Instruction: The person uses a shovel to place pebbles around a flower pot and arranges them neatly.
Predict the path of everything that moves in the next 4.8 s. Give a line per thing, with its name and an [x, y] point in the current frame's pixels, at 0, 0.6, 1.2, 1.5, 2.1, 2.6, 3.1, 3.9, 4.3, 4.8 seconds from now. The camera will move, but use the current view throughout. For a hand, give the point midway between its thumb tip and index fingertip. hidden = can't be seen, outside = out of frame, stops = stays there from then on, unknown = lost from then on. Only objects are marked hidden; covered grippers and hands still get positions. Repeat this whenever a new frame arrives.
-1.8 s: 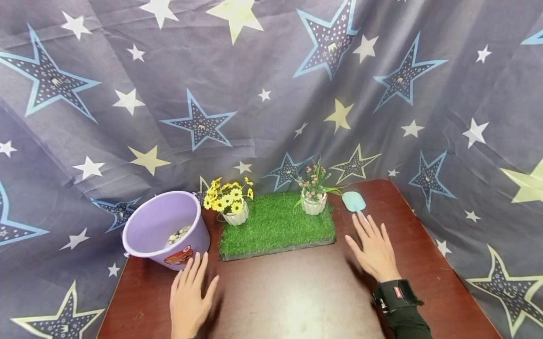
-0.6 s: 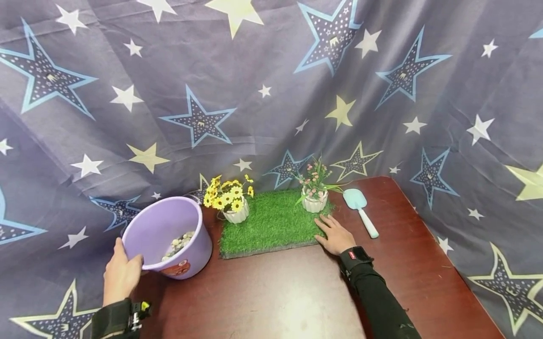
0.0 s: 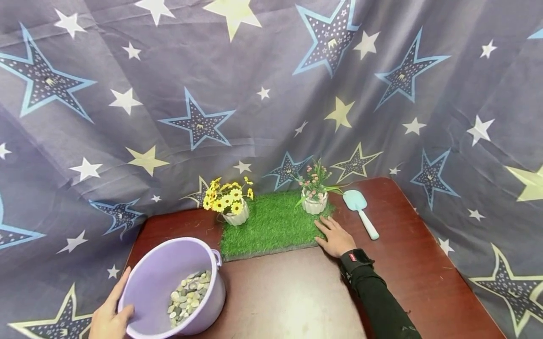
purple plastic bucket with pebbles: [172, 288] [251, 273] [292, 261] stops
light blue shovel with white handle: [356, 203] [356, 203] [356, 203] [356, 203] [356, 202] [362, 199] [358, 164] [296, 246] [298, 250] [299, 255]
left hand: [121, 286] [202, 261] [244, 247] unknown
right hand: [306, 229] [305, 229] [307, 228] [316, 215] [352, 215] [361, 211] [360, 177] [299, 235] [288, 232] [280, 235]

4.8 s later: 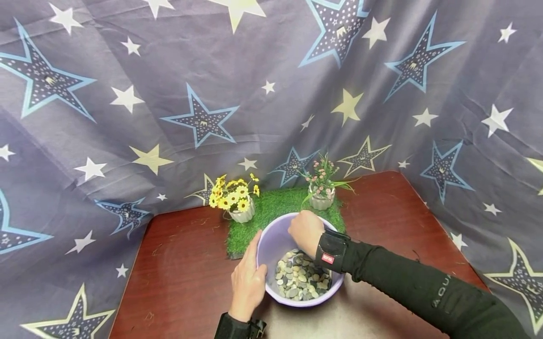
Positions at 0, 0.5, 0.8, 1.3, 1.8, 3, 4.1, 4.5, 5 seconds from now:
light blue shovel with white handle: [309, 253] [310, 258] [312, 258] [313, 261] [308, 260] [297, 262] [287, 265] [285, 263] [287, 257]
right hand: [288, 232] [293, 233] [295, 236] [297, 237] [301, 239] [298, 248] [290, 256] [293, 253] [296, 251]

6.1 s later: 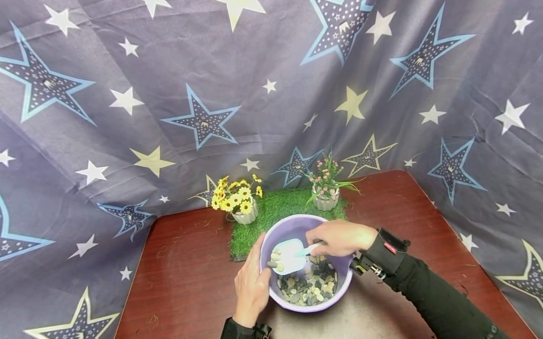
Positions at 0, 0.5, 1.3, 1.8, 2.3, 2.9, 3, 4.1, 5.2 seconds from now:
purple plastic bucket with pebbles: [305, 264] [305, 263] [306, 263] [298, 264] [273, 271] [252, 276] stops
light blue shovel with white handle: [290, 255] [290, 253] [310, 238] [328, 228] [345, 215] [352, 210] [353, 212] [348, 222] [348, 219]
scoopful of small pebbles: [276, 260] [275, 256] [292, 240] [311, 228] [328, 213] [336, 206] [337, 208] [337, 219] [339, 217]
left hand: [256, 250] [255, 250] [254, 250] [246, 253] [223, 262] [203, 270] stops
right hand: [304, 251] [306, 249] [324, 240] [343, 233] [359, 221] [365, 219] [364, 220] [353, 229] [349, 223]

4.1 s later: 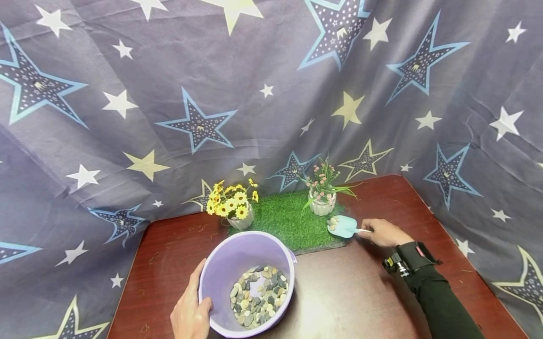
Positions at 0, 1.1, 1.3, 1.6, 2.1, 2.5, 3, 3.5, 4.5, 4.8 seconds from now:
right hand: [350, 234] [346, 227] [345, 227] [344, 225] [344, 218] [345, 221] [346, 223] [343, 218] [348, 219] [351, 222]

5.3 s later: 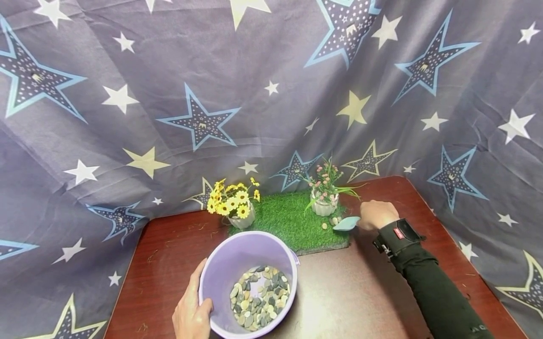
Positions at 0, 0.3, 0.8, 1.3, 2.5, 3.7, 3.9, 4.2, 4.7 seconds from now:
purple plastic bucket with pebbles: [249, 284] [248, 285] [249, 284] [248, 284] [284, 285] [292, 293] stops
light blue shovel with white handle: [348, 223] [349, 224] [328, 233] [336, 229] [290, 268] [298, 276] stops
left hand: [199, 278] [198, 278] [199, 278] [199, 278] [232, 268] [267, 279] stops
right hand: [351, 223] [353, 224] [334, 238] [339, 236] [302, 267] [303, 272] [304, 272] [307, 274] [306, 280]

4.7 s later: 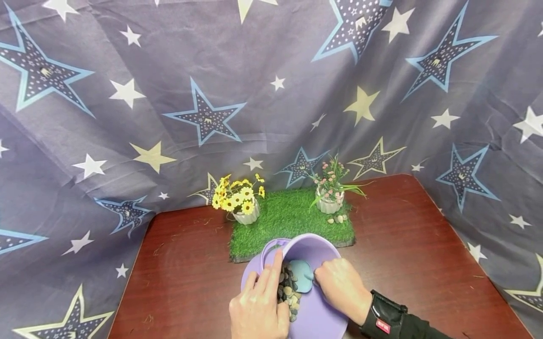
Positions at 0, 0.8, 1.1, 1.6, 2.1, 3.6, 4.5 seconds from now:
purple plastic bucket with pebbles: [295, 289] [296, 287] [297, 286] [272, 282] [234, 286] [228, 284] [229, 282]
light blue shovel with white handle: [303, 276] [301, 271] [299, 268] [304, 251] [325, 233] [324, 225] [326, 225]
scoopful of small pebbles: hidden [286, 273] [282, 270] [287, 251] [310, 231] [319, 218] [321, 217]
left hand: [270, 274] [266, 270] [262, 270] [219, 271] [186, 287] [179, 289] [187, 283]
right hand: [310, 278] [310, 278] [310, 277] [314, 258] [330, 242] [324, 235] [329, 233]

